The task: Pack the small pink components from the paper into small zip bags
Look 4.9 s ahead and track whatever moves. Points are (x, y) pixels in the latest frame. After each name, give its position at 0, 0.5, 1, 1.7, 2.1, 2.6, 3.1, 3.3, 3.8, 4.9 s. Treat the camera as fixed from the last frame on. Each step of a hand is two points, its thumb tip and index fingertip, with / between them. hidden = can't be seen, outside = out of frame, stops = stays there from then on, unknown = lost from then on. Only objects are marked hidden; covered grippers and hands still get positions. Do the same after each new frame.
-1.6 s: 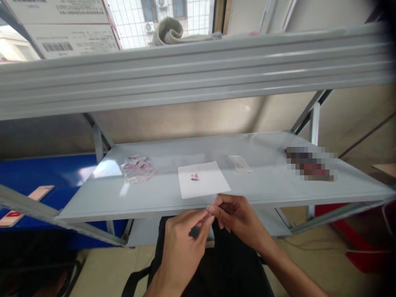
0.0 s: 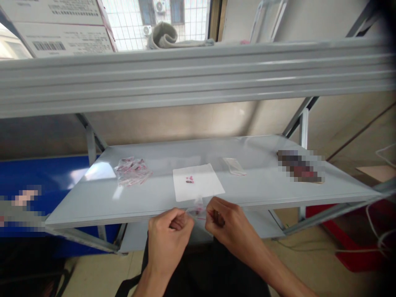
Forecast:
small clear zip bag: (198, 210) (194, 202) (186, 173) (190, 169) (190, 169) (191, 165) (191, 165) (192, 163) (193, 161) hidden
left hand: (188, 220)/(191, 230) (190, 211)/(178, 192) (182, 178)/(171, 167) (184, 164)/(183, 159) (183, 163)/(184, 157) (180, 155)/(182, 153) (185, 174)/(188, 170) (185, 173)/(187, 169) (185, 173)/(186, 166) (169, 183)/(168, 175)
right hand: (211, 219)/(214, 226) (211, 200)/(206, 204) (195, 172)/(195, 175) (198, 170)/(198, 164) (198, 171)/(199, 166) (200, 168)/(202, 170) (201, 168)/(204, 170) (201, 168)/(205, 170) (201, 166)/(203, 169) (175, 182)/(174, 190)

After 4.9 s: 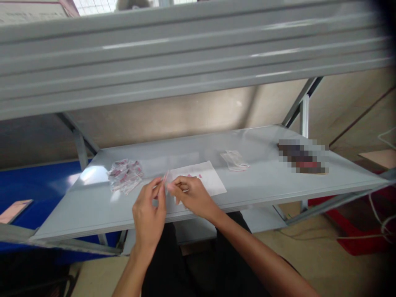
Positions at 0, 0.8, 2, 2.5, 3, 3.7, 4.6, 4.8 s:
small clear zip bag: (166, 182) (170, 202) (184, 171) (186, 170) (187, 168) (185, 164) (192, 155) (214, 147)
left hand: (162, 188)/(160, 178) (171, 212)/(173, 226) (180, 173)/(172, 171) (181, 169)/(179, 168) (178, 173)/(172, 167) (183, 177)/(176, 166) (176, 176)/(174, 165) (146, 180)/(148, 170)
right hand: (167, 187)/(168, 195) (171, 207)/(177, 220) (193, 171)/(197, 173) (194, 169)/(194, 166) (198, 166)/(199, 168) (197, 170)/(197, 170) (202, 165)/(202, 167) (223, 157)/(221, 157)

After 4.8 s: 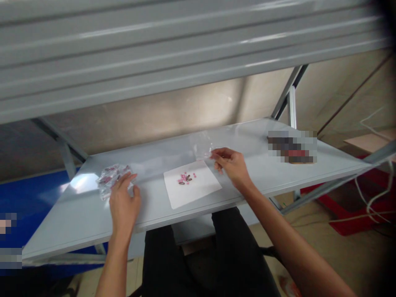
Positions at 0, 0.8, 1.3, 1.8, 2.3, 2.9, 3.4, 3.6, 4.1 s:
small clear zip bag: hidden (150, 186) (145, 187) (146, 196) (151, 198) (152, 185) (166, 174) (170, 174) (176, 170)
left hand: (136, 186)/(138, 175) (151, 200)/(151, 192) (146, 203)/(148, 193) (155, 207)/(157, 207) (151, 210)/(156, 215) (147, 197)/(136, 185) (161, 183)/(155, 177) (164, 180)/(159, 173) (164, 174)/(164, 168)
right hand: (212, 156)/(211, 155) (156, 194)/(157, 199) (154, 195)/(152, 202) (155, 198)/(160, 212) (162, 204)/(164, 211) (159, 182)/(162, 176) (176, 170)/(181, 174) (181, 172)/(185, 163) (185, 164)/(185, 165)

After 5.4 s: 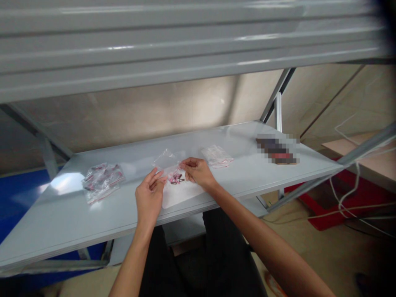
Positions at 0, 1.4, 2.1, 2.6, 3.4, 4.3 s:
small clear zip bag: hidden (133, 196) (152, 203) (154, 203) (143, 186) (168, 170)
left hand: (165, 178)/(158, 168) (133, 200)/(134, 201) (153, 209)/(157, 211) (156, 213)/(154, 227) (141, 194)/(136, 182) (161, 170)/(158, 165)
right hand: (179, 165)/(182, 168) (133, 205)/(137, 204) (152, 208)/(156, 215) (159, 216)/(159, 223) (157, 177)/(151, 180) (177, 165)/(177, 164)

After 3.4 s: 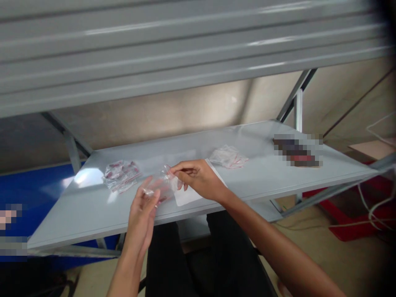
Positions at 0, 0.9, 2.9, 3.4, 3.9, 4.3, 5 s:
small clear zip bag: (161, 181) (183, 168) (192, 146) (225, 153) (226, 154) (226, 154) hidden
left hand: (159, 189)/(153, 177) (176, 167)/(173, 162) (192, 189)/(199, 181) (223, 187)/(225, 187) (205, 183)/(207, 182) (156, 180)/(160, 172) (143, 191)/(137, 185)
right hand: (175, 173)/(169, 176) (192, 163)/(191, 162) (202, 154)/(205, 156) (238, 156)/(237, 153) (246, 157)/(241, 155) (244, 162)/(238, 160) (177, 211)/(174, 207)

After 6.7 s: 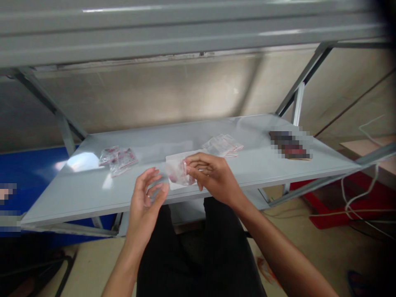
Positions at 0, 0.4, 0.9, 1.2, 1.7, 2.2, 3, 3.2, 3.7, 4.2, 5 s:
small clear zip bag: (177, 172) (173, 158) (182, 155) (183, 156) (182, 151) (184, 151) (186, 148) (193, 138) (219, 143) hidden hidden
small clear zip bag: hidden hidden hidden hidden hidden hidden hidden hidden (128, 160) (118, 161) (144, 174)
left hand: (166, 186)/(158, 173) (172, 167)/(168, 163) (178, 161)/(174, 156) (178, 161)/(173, 152) (171, 154)/(172, 152) (180, 166)/(177, 156) (182, 167)/(178, 153) (162, 164)/(163, 155) (128, 169)/(127, 165) (116, 164)/(114, 163) (142, 185)/(143, 181)
right hand: (184, 170)/(185, 166) (187, 156)/(185, 160) (192, 154)/(192, 145) (193, 155)/(194, 153) (194, 155)/(197, 155) (194, 156)/(197, 155) (193, 154)/(197, 155) (204, 146)/(206, 148) (212, 151)/(207, 145) (159, 169)/(154, 170) (137, 174)/(144, 184)

